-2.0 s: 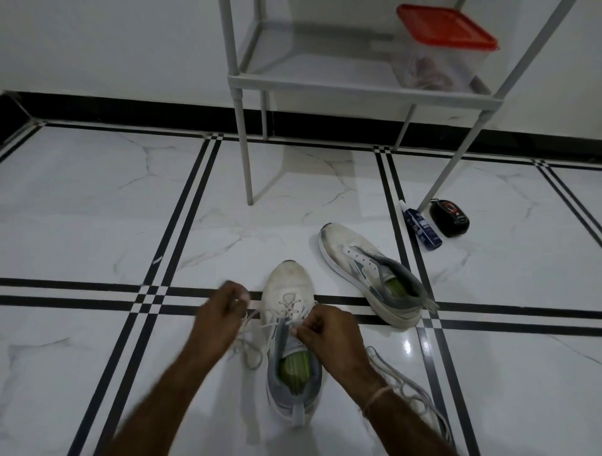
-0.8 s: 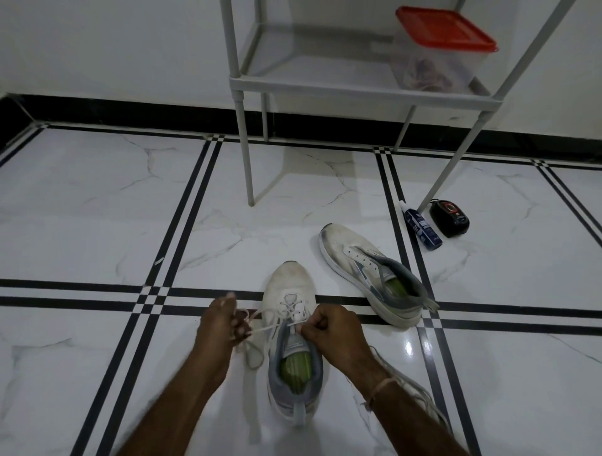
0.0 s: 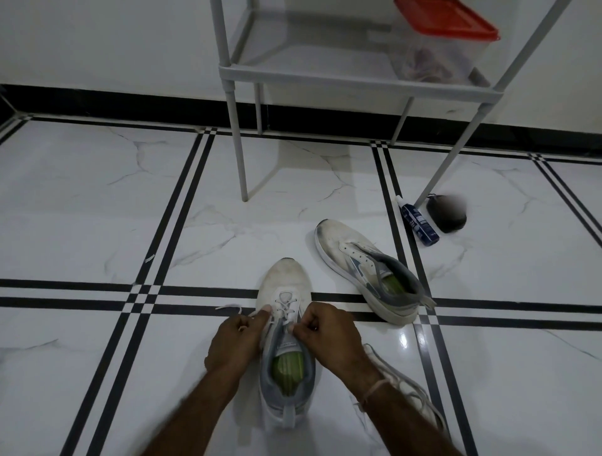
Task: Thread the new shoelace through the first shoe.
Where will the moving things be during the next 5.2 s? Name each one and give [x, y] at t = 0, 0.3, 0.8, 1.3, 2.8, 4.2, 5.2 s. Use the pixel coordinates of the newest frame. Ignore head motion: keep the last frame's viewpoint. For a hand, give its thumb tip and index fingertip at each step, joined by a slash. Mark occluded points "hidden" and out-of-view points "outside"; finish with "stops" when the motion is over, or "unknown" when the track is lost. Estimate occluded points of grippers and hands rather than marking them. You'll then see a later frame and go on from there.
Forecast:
white shoelace: [278, 313] [280, 311] [283, 302] [288, 283] [288, 300] [276, 316] [287, 311]
left hand: [267, 302]/[261, 331] [272, 307]/[267, 316] [286, 285]/[295, 296] [263, 273]/[270, 272] [290, 300]/[292, 297] [293, 322]/[285, 314] [288, 327]/[265, 297]
right hand: [290, 323]/[306, 329] [287, 324]/[305, 329] [289, 300]/[281, 286] [308, 269]/[308, 288] [299, 297]/[298, 298] [302, 325]/[293, 322] [296, 321]/[299, 326]

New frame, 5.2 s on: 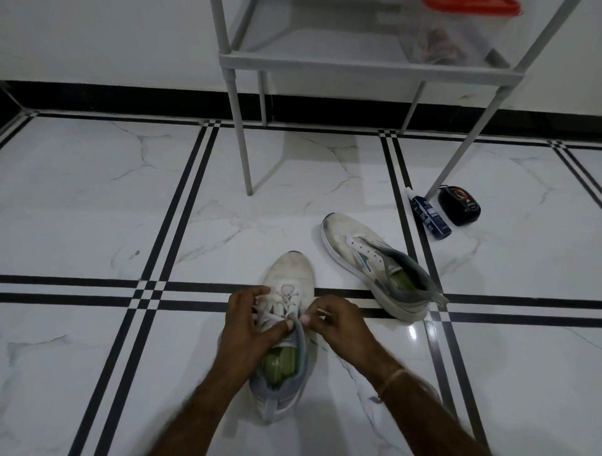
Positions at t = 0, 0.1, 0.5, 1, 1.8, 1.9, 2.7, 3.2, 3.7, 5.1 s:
white shoelace: [293, 308] [297, 310] [293, 310] [292, 310] [305, 308] [300, 312] [288, 304] [286, 300] [289, 302] [286, 306]
left hand: [293, 325]/[270, 293] [293, 326]/[265, 292] [291, 325]/[265, 307] [277, 315]/[273, 320] [288, 325]/[271, 325] [282, 324]/[271, 325] [271, 323]/[271, 314] [274, 324]/[275, 316] [273, 324]/[280, 319] [254, 293]/[260, 301]
right hand: [301, 318]/[305, 323] [326, 284]/[322, 296] [296, 319]/[308, 331] [294, 319]/[305, 327] [345, 287]/[333, 269] [344, 279]/[340, 268] [299, 312]/[294, 317] [283, 313]/[285, 314] [288, 322]/[286, 321] [297, 325]/[312, 329]

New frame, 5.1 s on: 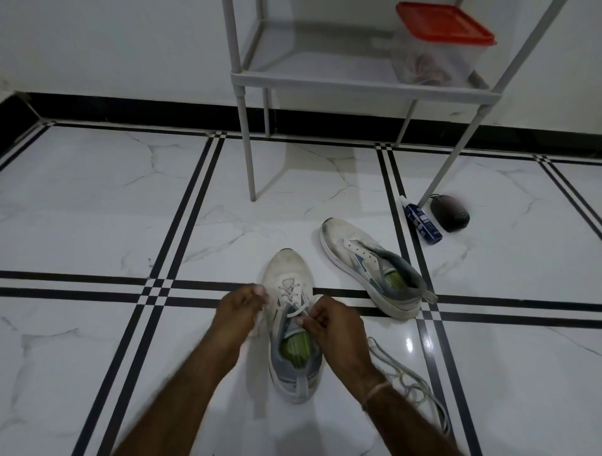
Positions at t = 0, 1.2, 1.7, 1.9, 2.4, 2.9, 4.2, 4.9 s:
white shoelace: [287, 300] [280, 308] [270, 299] [274, 288] [299, 280] [301, 284] [286, 298] [291, 308]
left hand: [258, 287]/[264, 294] [270, 318]/[274, 325] [271, 304]/[260, 285] [270, 290]/[257, 284] [301, 276]/[304, 274] [306, 281]/[304, 278] [281, 300]/[285, 298] [298, 316]/[296, 313]
right hand: [297, 318]/[311, 322] [300, 315]/[313, 323] [260, 311]/[271, 305] [282, 271]/[287, 287] [301, 281]/[295, 287] [304, 287]/[300, 290] [291, 321]/[298, 307] [308, 314]/[304, 313]

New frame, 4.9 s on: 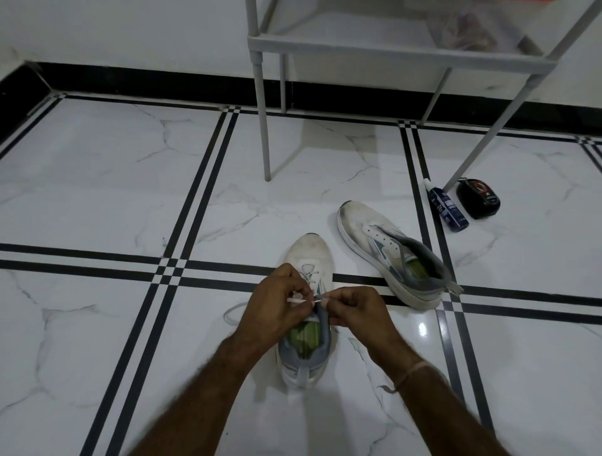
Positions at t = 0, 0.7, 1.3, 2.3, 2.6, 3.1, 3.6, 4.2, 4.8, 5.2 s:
white sneaker with green insole: [307, 314] [309, 314] [304, 311] [301, 308] stops
white shoelace: [307, 294] [310, 295] [319, 295] [302, 289] [304, 287] [302, 278] [299, 264] [308, 278] stops
left hand: [314, 304]/[312, 300] [319, 305]/[314, 303] [312, 303]/[307, 302] [287, 292]/[283, 305] [281, 288]/[278, 299] [292, 273]/[295, 281] [300, 262]/[298, 253] [311, 268]/[312, 289] [300, 267]/[298, 292] [297, 268]/[304, 274]
right hand: [324, 301]/[319, 300] [325, 307]/[322, 309] [356, 268]/[353, 276] [324, 292]/[320, 305] [330, 286]/[332, 295] [311, 278]/[318, 297] [305, 274]/[301, 267] [295, 293]/[311, 290] [338, 248]/[343, 269] [310, 288]/[315, 274]

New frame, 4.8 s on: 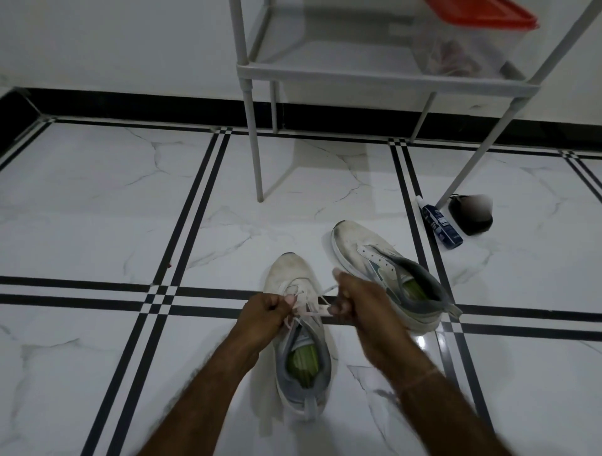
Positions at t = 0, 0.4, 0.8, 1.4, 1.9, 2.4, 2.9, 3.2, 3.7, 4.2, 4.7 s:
white sneaker with green insole: [300, 336] [300, 336] [298, 335] [299, 333] [299, 333] [300, 329] [302, 323] [302, 328] [304, 290] stops
white shoelace: [304, 308] [301, 305] [286, 312] [298, 312] [295, 319] [298, 300] [302, 300] [301, 309] [307, 286] [326, 190] [333, 165]
left hand: [294, 293]/[293, 321] [292, 295]/[299, 301] [227, 307]/[211, 296] [276, 308]/[285, 324] [257, 318]/[266, 331] [299, 300]/[288, 325] [272, 291]/[284, 301] [265, 291]/[274, 302] [289, 232]/[305, 240] [317, 120]/[331, 124] [344, 82]/[351, 78]
right hand: [334, 274]/[339, 296] [306, 316]/[311, 300] [315, 312]/[321, 324] [333, 282]/[323, 298] [333, 287]/[340, 304] [300, 303]/[317, 325] [332, 286]/[322, 294] [326, 299]/[318, 307] [343, 238]/[324, 244] [362, 128]/[338, 127] [370, 79]/[345, 70]

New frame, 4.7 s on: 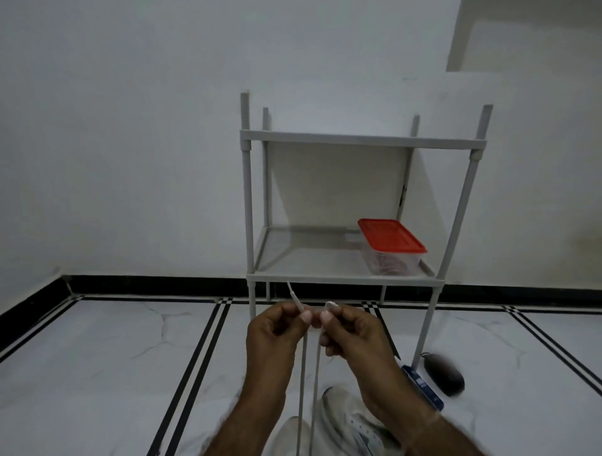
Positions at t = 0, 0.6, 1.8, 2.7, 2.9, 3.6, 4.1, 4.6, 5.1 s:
white sneaker with green insole: [291, 442] [291, 442] outside stops
white shoelace: [309, 362] [294, 389] outside outside outside outside outside outside outside
left hand: [311, 313]/[315, 311] [287, 333]/[298, 348] outside outside outside outside outside outside outside
right hand: [324, 312]/[311, 309] [308, 377]/[301, 379] outside outside outside outside outside outside outside

